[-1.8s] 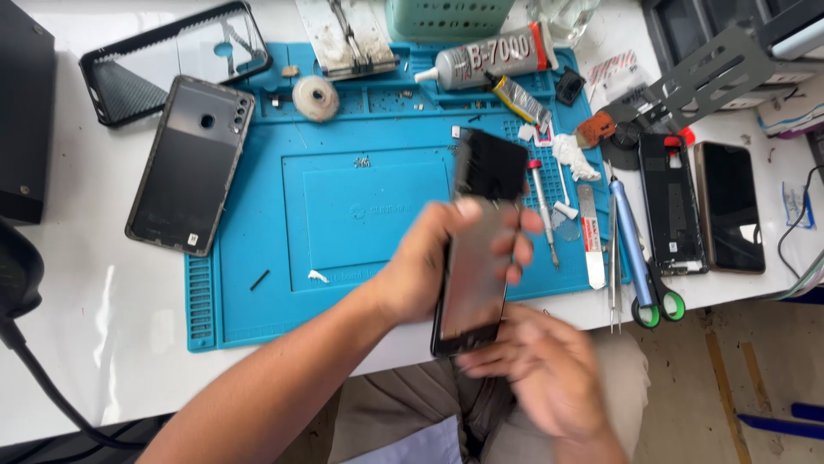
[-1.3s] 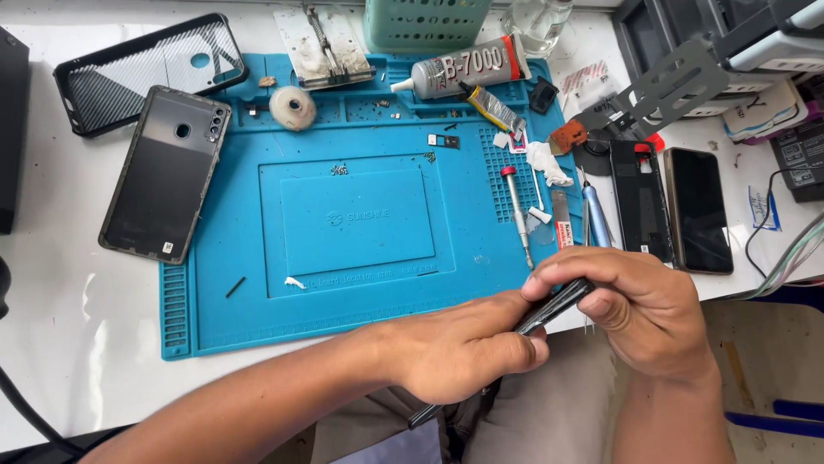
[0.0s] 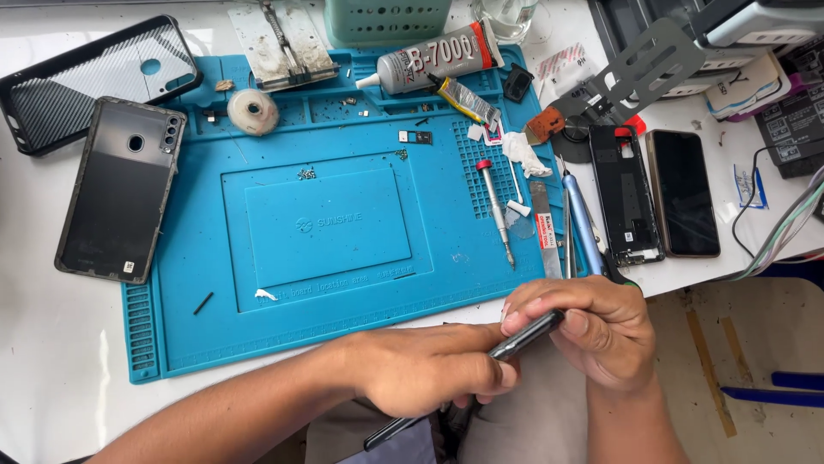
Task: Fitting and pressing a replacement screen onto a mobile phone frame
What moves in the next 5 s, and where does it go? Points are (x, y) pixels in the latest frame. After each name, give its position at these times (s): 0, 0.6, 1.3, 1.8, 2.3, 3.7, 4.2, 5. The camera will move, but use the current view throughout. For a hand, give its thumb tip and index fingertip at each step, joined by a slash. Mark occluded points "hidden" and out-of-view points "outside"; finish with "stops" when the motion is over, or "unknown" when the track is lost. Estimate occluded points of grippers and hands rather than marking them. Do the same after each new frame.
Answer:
black smartphone without back cover: (483, 362) (442, 336) (459, 286) (468, 274) (439, 257) (408, 250) (443, 285) (472, 265)
left hand: (513, 376)/(508, 370) (464, 292)/(500, 340) (452, 237)/(462, 274) (443, 226)/(469, 238) (465, 247)/(450, 219) (398, 218)/(420, 240) (467, 290)/(458, 241) (473, 276)/(471, 178)
right hand: (570, 320)/(530, 314) (547, 283)/(527, 305) (522, 279)/(507, 313) (510, 286)/(539, 319) (479, 311)/(501, 348) (400, 355)/(423, 371) (481, 315)/(513, 349) (469, 307)/(463, 222)

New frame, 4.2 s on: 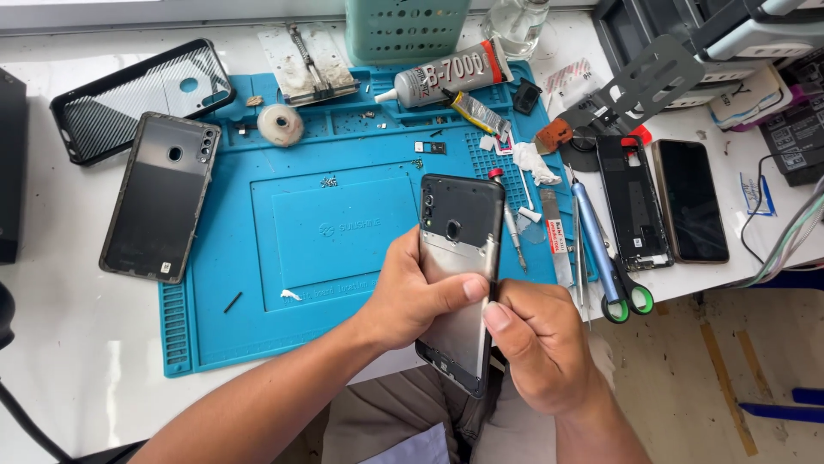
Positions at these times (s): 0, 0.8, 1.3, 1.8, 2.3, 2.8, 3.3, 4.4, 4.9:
black smartphone without back cover: (458, 281) (485, 262) (496, 277) (483, 281) (483, 282) (493, 283) (492, 289) (515, 246) (493, 225)
left hand: (481, 285)/(471, 242) (487, 270)/(485, 181) (495, 247)/(480, 168) (491, 258)/(471, 187) (445, 223)/(477, 178) (440, 236)/(478, 174) (437, 245)/(475, 182) (533, 358)/(469, 199) (483, 309)/(442, 183)
right hand: (495, 307)/(525, 341) (483, 301)/(476, 224) (532, 306)/(461, 259) (528, 309)/(461, 274) (538, 261)/(457, 240) (551, 253)/(506, 225) (539, 247)/(491, 222) (568, 232)/(522, 199) (541, 254)/(527, 224)

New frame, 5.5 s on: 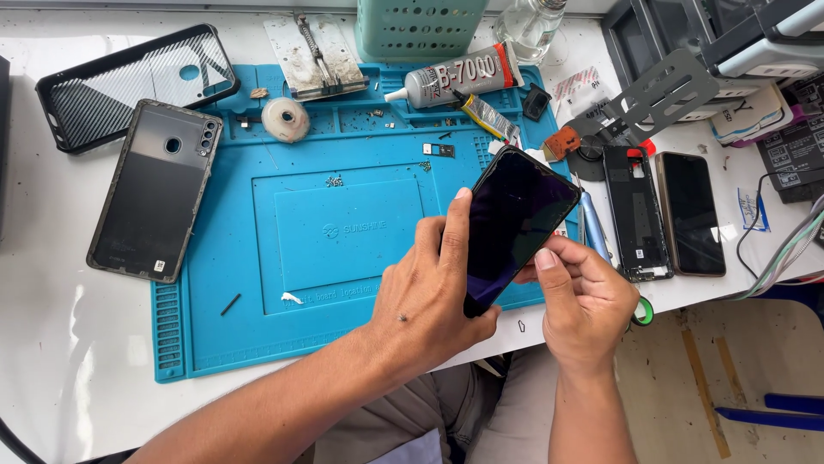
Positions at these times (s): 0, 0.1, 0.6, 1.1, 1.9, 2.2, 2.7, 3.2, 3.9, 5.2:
left hand: (493, 312)/(461, 190) (493, 314)/(461, 192) (506, 330)/(461, 197) (509, 331)/(459, 198) (504, 325)/(459, 199) stops

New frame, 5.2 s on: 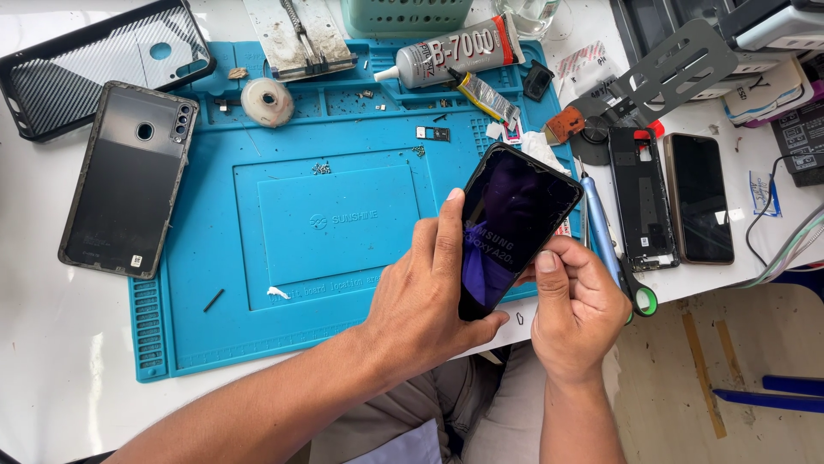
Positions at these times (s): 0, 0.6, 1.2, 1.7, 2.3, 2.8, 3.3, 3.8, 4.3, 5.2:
black smartphone without back cover: (510, 232) (512, 233) (515, 244) (518, 247) (521, 245) (524, 254) (529, 273) (530, 279) (534, 270) (529, 258)
left hand: (500, 321)/(451, 191) (505, 325)/(451, 195) (507, 340)/(460, 194) (502, 342)/(465, 200) (507, 340)/(463, 198) (514, 349)/(466, 208) (524, 375)/(488, 221) (527, 384)/(507, 226) (529, 378)/(483, 218) (513, 353)/(473, 209)
right hand: (547, 254)/(538, 250) (550, 253)/(541, 254) (551, 273)/(542, 270) (560, 269)/(551, 282) (564, 269)/(552, 280) (573, 271)/(564, 288) (594, 272)/(583, 289) (583, 286)/(606, 235) (602, 301)/(581, 291) (581, 276)/(573, 289)

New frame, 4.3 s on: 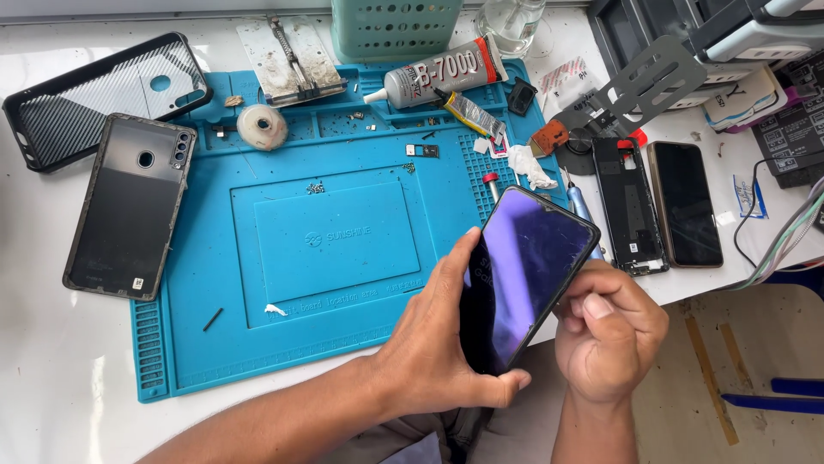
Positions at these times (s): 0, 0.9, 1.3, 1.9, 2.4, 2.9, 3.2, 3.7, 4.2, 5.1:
black smartphone without back cover: (521, 278) (517, 267) (519, 269) (520, 269) (519, 282) (528, 297) (529, 305) (533, 314) (530, 310) (530, 301)
left hand: (521, 384)/(471, 230) (507, 361)/(461, 221) (507, 360)/(461, 221) (503, 349)/(461, 230) (518, 381)/(480, 231) (522, 400)/(509, 246) (512, 406)/(515, 248) (509, 416)/(519, 262) (509, 411)/(518, 259) (514, 406)/(510, 246)
right hand: (588, 306)/(568, 298) (566, 283)/(560, 296) (568, 285)/(562, 298) (565, 280)/(560, 297) (570, 291)/(560, 294) (577, 306)/(565, 301) (578, 314)/(567, 311) (582, 322)/(575, 316) (574, 322)/(568, 307) (567, 316)/(581, 285)

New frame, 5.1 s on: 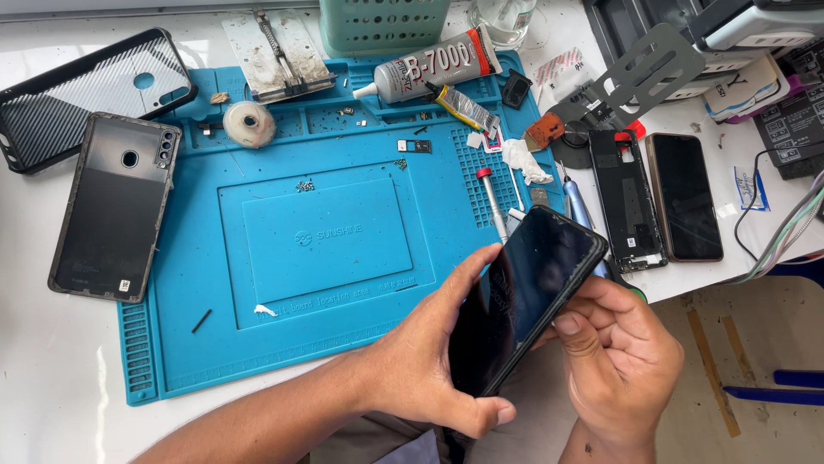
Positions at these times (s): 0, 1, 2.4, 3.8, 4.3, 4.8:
black smartphone without back cover: (521, 300) (508, 263) (529, 271) (515, 298) (520, 304) (523, 308)
left hand: (503, 409)/(500, 244) (512, 361)/(443, 224) (526, 400)/(477, 228) (507, 362)/(476, 227) (508, 379)/(478, 232) (508, 378)/(484, 234)
right hand: (560, 314)/(575, 282) (568, 271)/(501, 228) (574, 276)/(511, 235) (574, 297)/(506, 251) (570, 316)/(504, 269) (580, 314)/(515, 270)

